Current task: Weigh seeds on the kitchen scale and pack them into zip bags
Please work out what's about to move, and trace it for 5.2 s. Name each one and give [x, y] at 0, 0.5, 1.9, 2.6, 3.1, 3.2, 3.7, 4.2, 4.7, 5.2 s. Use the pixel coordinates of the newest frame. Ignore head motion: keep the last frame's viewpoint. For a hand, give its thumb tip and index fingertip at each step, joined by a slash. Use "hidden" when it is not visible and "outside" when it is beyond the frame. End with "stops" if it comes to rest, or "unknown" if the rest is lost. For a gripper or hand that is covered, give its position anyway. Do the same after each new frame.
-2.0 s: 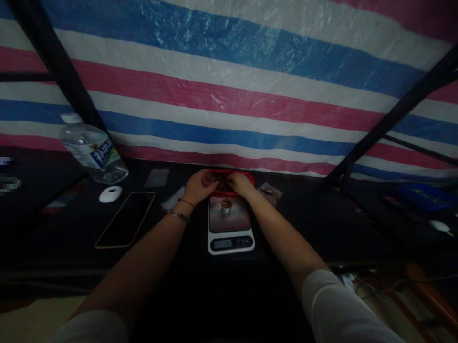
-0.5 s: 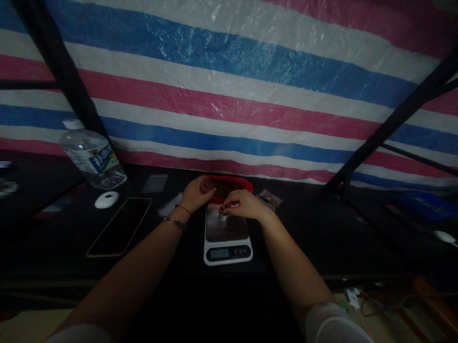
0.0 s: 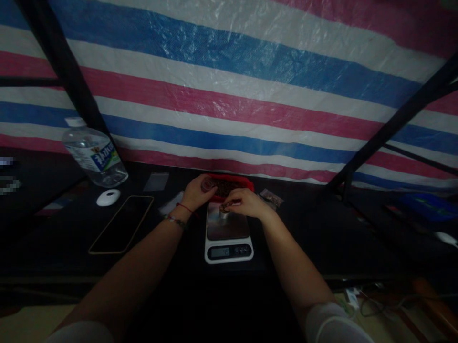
right hand: [226, 210]/[223, 209] [194, 237]/[193, 240] [238, 189]/[233, 188] [228, 189]/[223, 189] [229, 189]/[228, 187] [229, 189]/[228, 186] [222, 200]/[218, 200] [220, 207]/[222, 213] [221, 200]/[224, 208] [220, 200]/[222, 208]

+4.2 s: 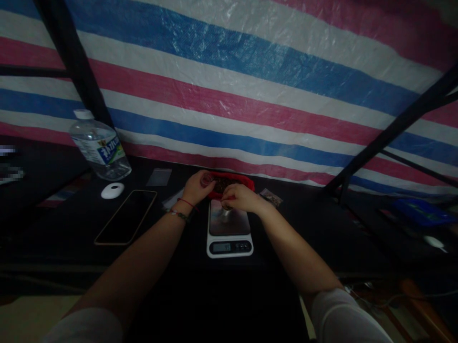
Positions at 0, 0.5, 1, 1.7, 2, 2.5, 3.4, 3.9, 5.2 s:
small clear plastic cup: [227, 210] [227, 210] [227, 210] [227, 210] [227, 210] [227, 210] [227, 210] [227, 208] [234, 193]
small clear zip bag: [205, 179] [206, 179] [206, 179] [211, 182] [211, 182] [209, 182] [210, 184] [207, 179] [223, 193]
left hand: [215, 183]/[211, 177] [214, 183]/[211, 177] [214, 183]/[212, 177] [220, 187]/[217, 175] [221, 188]/[219, 176] [217, 185]/[215, 176] [218, 186]/[213, 185] [217, 182]/[211, 171] [233, 203]/[229, 191]
right hand: [223, 204]/[225, 209] [224, 197]/[226, 205] [223, 197]/[225, 205] [252, 189]/[245, 176] [252, 189]/[244, 179] [250, 189]/[242, 184] [243, 189]/[240, 194] [230, 215]/[226, 196] [234, 200]/[232, 189]

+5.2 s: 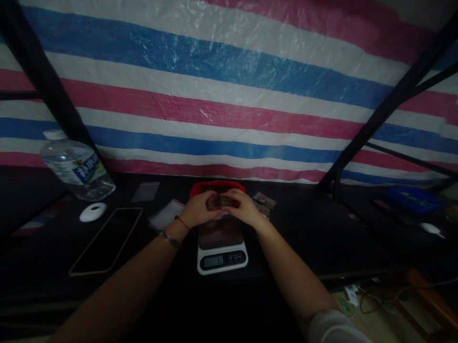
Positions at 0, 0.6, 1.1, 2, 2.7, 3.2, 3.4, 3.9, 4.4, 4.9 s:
small clear plastic cup: [224, 201] [221, 199] [220, 214] stops
small clear zip bag: [213, 202] [212, 204] [182, 189] [196, 192] stops
left hand: [223, 212]/[219, 199] [224, 211]/[221, 198] [194, 187]/[187, 179] [204, 192]/[198, 196] stops
right hand: [223, 208]/[220, 197] [223, 204]/[219, 188] [221, 220]/[215, 207] [209, 203]/[203, 200] [208, 200]/[204, 199] [220, 195]/[212, 196] [221, 200]/[214, 199] [219, 202]/[214, 203] [220, 197]/[214, 197] [227, 189]/[218, 189]

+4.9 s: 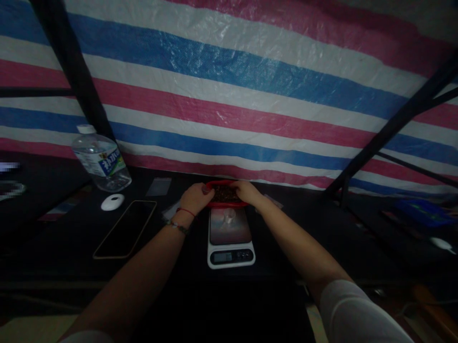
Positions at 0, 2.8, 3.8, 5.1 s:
small clear plastic cup: [230, 215] [230, 193] [230, 192] [230, 213]
small clear zip bag: [206, 190] [222, 191] [217, 183] [199, 187]
left hand: [213, 190]/[207, 195] [228, 200]/[225, 200] [222, 187]/[222, 183] [210, 189]/[204, 182]
right hand: [237, 190]/[228, 189] [232, 200]/[228, 198] [229, 197]/[228, 184] [233, 216]/[228, 198]

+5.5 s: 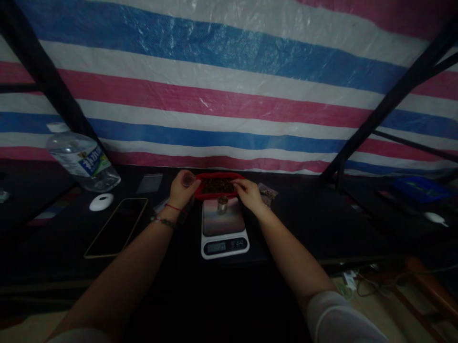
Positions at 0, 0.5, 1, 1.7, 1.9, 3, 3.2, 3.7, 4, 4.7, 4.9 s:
small clear plastic cup: [223, 203] [223, 203] [223, 203] [222, 204] [225, 204] [222, 194] [228, 191] [222, 205] stops
small clear zip bag: [187, 179] [195, 184] [195, 187] [195, 189] [197, 187] [212, 197] [207, 192] [193, 196] [197, 203] [209, 182] [214, 183]
left hand: [199, 181]/[194, 178] [206, 188]/[202, 177] [207, 193]/[201, 176] [207, 194]/[202, 190] [209, 193]/[204, 185] [226, 203]/[221, 194] [220, 196]/[214, 189] [190, 181]/[206, 187] [199, 187]/[212, 200] [214, 190]/[214, 182] [214, 188]/[213, 180]
right hand: [236, 186]/[229, 183] [241, 186]/[233, 183] [241, 187]/[234, 184] [232, 201]/[223, 190] [223, 212]/[218, 200] [227, 196]/[223, 182] [229, 196]/[225, 178] [222, 200]/[218, 181] [205, 200]/[199, 195] [217, 175]/[214, 170] [222, 177]/[220, 177]

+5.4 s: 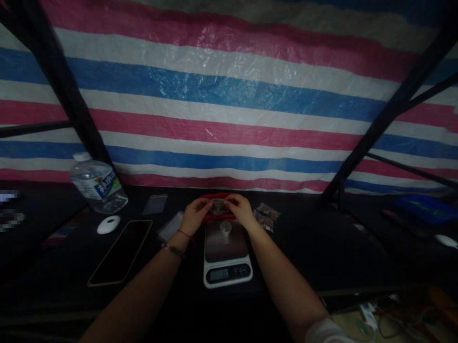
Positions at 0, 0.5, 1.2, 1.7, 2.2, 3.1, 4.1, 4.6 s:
small clear zip bag: [218, 207] [217, 208] [218, 212] [218, 213] [222, 207] [292, 228] [296, 231] [296, 231]
left hand: [213, 203]/[211, 203] [212, 204]/[211, 204] [216, 208]/[217, 208] [216, 209]/[217, 208] [213, 204]/[212, 205] [187, 201]/[182, 205] [177, 218]/[173, 220] [177, 223]/[176, 216]
right hand: [225, 202]/[224, 202] [224, 203]/[223, 204] [221, 206]/[220, 209] [220, 208]/[219, 209] [229, 198]/[228, 201] [293, 214]/[292, 210] [246, 201]/[244, 206] [243, 201]/[243, 212]

